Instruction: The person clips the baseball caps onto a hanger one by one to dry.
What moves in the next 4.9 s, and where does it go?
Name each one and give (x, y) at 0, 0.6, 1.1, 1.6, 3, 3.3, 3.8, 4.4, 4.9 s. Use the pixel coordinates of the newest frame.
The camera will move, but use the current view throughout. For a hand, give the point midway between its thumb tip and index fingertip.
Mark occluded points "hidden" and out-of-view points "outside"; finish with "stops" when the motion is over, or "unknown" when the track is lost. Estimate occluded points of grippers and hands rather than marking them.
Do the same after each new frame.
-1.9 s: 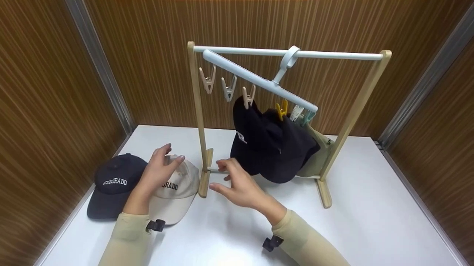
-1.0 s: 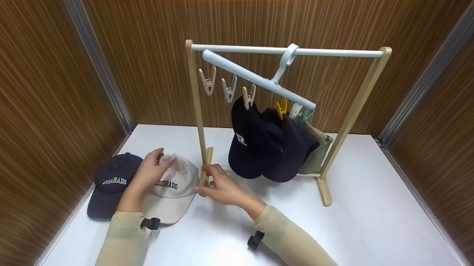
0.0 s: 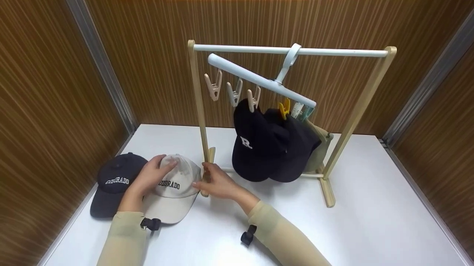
off-white Colorado baseball cap: (172, 188) (172, 184) (172, 184) (171, 184) (178, 181) (184, 182) (188, 181) (191, 179) (192, 177)
left hand: (175, 156) (177, 154) (178, 156) (177, 159) (181, 156) (185, 155) (186, 153) (188, 150) (190, 146)
right hand: (203, 171) (201, 169) (200, 168) (198, 169) (202, 165) (202, 163) (204, 159) (206, 152) (209, 150)

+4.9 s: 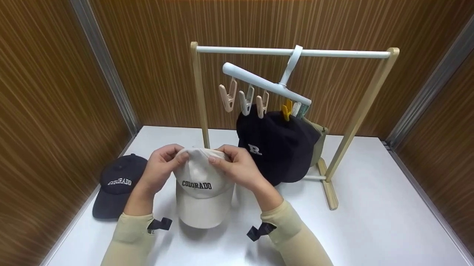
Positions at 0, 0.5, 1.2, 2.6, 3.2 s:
off-white Colorado baseball cap: (203, 188) (208, 184) (214, 181) (231, 178) hidden
left hand: (193, 155) (199, 150) (206, 147) (223, 142) unknown
right hand: (215, 158) (221, 155) (228, 152) (246, 147) unknown

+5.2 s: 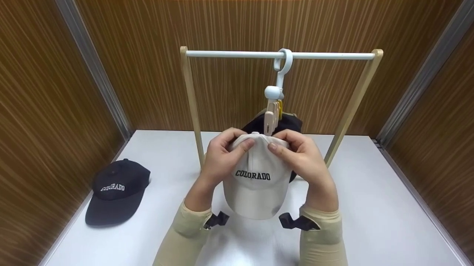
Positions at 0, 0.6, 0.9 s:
right hand: (274, 145) (272, 135) unknown

